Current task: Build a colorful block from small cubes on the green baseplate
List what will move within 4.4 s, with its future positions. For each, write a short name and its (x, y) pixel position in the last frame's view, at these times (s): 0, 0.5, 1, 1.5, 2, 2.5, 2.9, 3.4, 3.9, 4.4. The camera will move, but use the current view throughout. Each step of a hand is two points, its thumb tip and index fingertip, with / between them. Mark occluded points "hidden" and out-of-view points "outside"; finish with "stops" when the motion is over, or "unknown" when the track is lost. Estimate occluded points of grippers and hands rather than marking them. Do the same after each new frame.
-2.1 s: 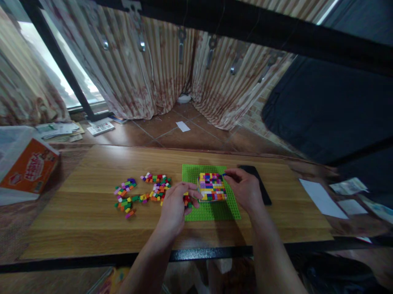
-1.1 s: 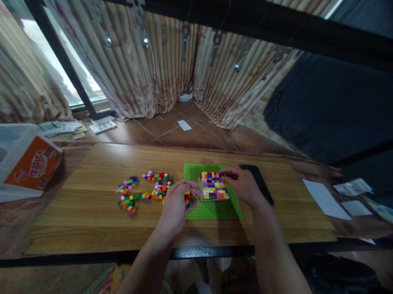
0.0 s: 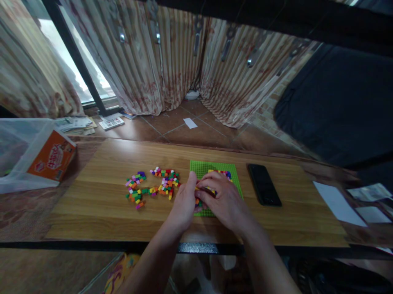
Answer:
handful of small colorful cubes: (198, 203) (198, 197) (198, 197) (199, 197) (198, 197) (190, 191) (190, 188) (191, 189) (195, 196) hidden
small pink cube: hidden (240, 168) (231, 173) (232, 173) (231, 173) hidden hidden hidden hidden hidden
small green cube: hidden hidden hidden hidden hidden hidden hidden (201, 185) (204, 178) (225, 174)
left hand: (194, 172)/(205, 187) (200, 173)/(209, 183) (202, 173)/(210, 183) (200, 173)/(209, 184) (200, 174)/(208, 184) (186, 175)/(195, 174) (183, 172)/(194, 167) (187, 172)/(198, 168) (206, 181)/(204, 188) (206, 182)/(202, 188)
right hand: (197, 191)/(195, 194) (241, 169)/(238, 173) (232, 171)/(231, 178) (234, 170)/(232, 178) (230, 170)/(229, 172) (232, 170)/(231, 172) (207, 186)/(202, 183) (202, 187)/(195, 183) (207, 181)/(203, 182) (226, 174)/(224, 174)

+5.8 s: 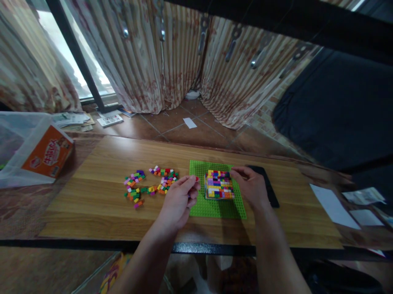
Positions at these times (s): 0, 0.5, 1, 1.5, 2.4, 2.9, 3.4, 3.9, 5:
small red cube: (197, 179) (198, 179) (202, 178) (206, 179) (210, 177) stops
left hand: (201, 178)/(197, 183) (202, 180)/(199, 183) (205, 178)/(198, 185) (210, 181)/(205, 189) (201, 176)/(197, 185) stops
right hand: (229, 171)/(229, 172) (225, 172)/(223, 171) (229, 170)/(226, 170) (207, 183)/(204, 184) (212, 177)/(210, 176) (211, 177)/(211, 176) (212, 176)/(209, 178) stops

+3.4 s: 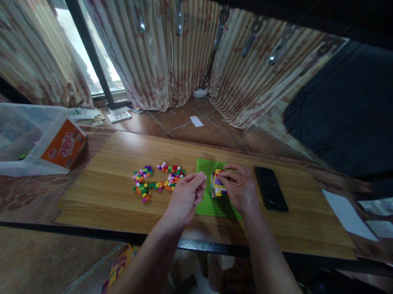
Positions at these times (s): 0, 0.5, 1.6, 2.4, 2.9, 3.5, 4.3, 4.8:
handful of small colorful cubes: hidden hidden hidden (200, 190) (196, 188) (196, 188) (195, 188) (189, 185)
small pale pink cube: (204, 176) (205, 176) (206, 176) (225, 174) (221, 176) (220, 175) (220, 174) hidden
left hand: (210, 175)/(205, 182) (210, 174)/(206, 182) (210, 174)/(207, 183) (210, 173)/(211, 181) (202, 172)/(206, 178) (201, 172)/(204, 178) (199, 172)/(204, 177) (187, 170)/(192, 168)
right hand: (220, 175)/(216, 177) (221, 178)/(216, 177) (221, 178)/(216, 177) (228, 177)/(224, 176) (222, 176)/(221, 176) (223, 174)/(223, 176) (220, 172)/(220, 172) (220, 179)/(217, 178)

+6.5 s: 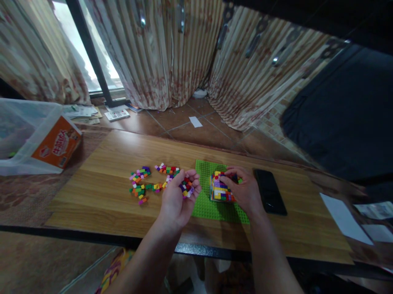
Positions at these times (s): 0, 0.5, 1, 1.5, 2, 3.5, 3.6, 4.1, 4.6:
handful of small colorful cubes: (187, 187) (188, 187) (193, 187) (195, 187) (195, 188) (190, 187) (190, 187) (194, 188) (194, 196)
small lilac cube: hidden hidden hidden (200, 192) (215, 185) (226, 178) (225, 178) hidden hidden
left hand: (185, 172)/(192, 173) (186, 172)/(194, 173) (183, 166)/(199, 169) (184, 166)/(203, 170) (186, 167)/(204, 171) (185, 170)/(196, 173) (186, 169)/(197, 172) (182, 165)/(201, 170) (187, 166)/(208, 174)
right hand: (221, 176)/(224, 177) (220, 177)/(223, 175) (212, 189)/(207, 187) (203, 193)/(199, 195) (219, 187)/(214, 186) (225, 180)/(228, 177) (225, 180)/(227, 178) (208, 192)/(206, 190) (197, 197)/(189, 194)

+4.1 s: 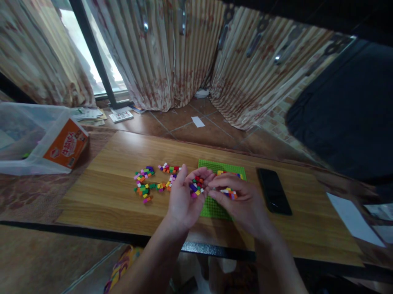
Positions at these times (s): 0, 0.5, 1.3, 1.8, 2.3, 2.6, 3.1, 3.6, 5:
small purple cube: hidden (198, 191) (214, 177) (231, 172) (235, 176) (233, 177) (233, 175) hidden hidden
small purple cube: hidden hidden hidden (212, 177) (209, 176) (208, 176) (209, 176) (213, 177) (240, 178)
left hand: (185, 164)/(204, 169) (190, 165)/(211, 173) (217, 177)/(214, 180) (214, 177)/(211, 181) (212, 176)/(207, 178) (212, 177)/(206, 178) (212, 177)/(207, 178) (216, 179)/(211, 178) (217, 179)/(212, 181)
right hand: (211, 191)/(209, 189) (200, 196)/(192, 192) (217, 177)/(215, 178) (231, 176)/(230, 174) (235, 179)/(235, 178) (233, 179)/(233, 177) (230, 179)/(234, 175) (234, 175)/(232, 173) (241, 179)/(240, 179)

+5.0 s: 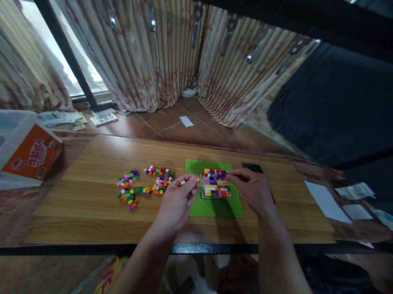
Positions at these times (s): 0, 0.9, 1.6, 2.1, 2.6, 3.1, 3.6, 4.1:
handful of small colorful cubes: (183, 183) (181, 182) (181, 183) (183, 183) (183, 184) (184, 183) (185, 184) (189, 194)
small yellow cube: (198, 179) (195, 178) (195, 179) (198, 179) (197, 180) (201, 179) (202, 179) (229, 175)
right hand: (225, 176)/(225, 176) (226, 174)/(226, 174) (221, 171)/(220, 170) (221, 171)/(220, 171) (222, 171)/(221, 171) (209, 178)/(206, 177) (205, 181)/(201, 182) (232, 174)/(229, 177)

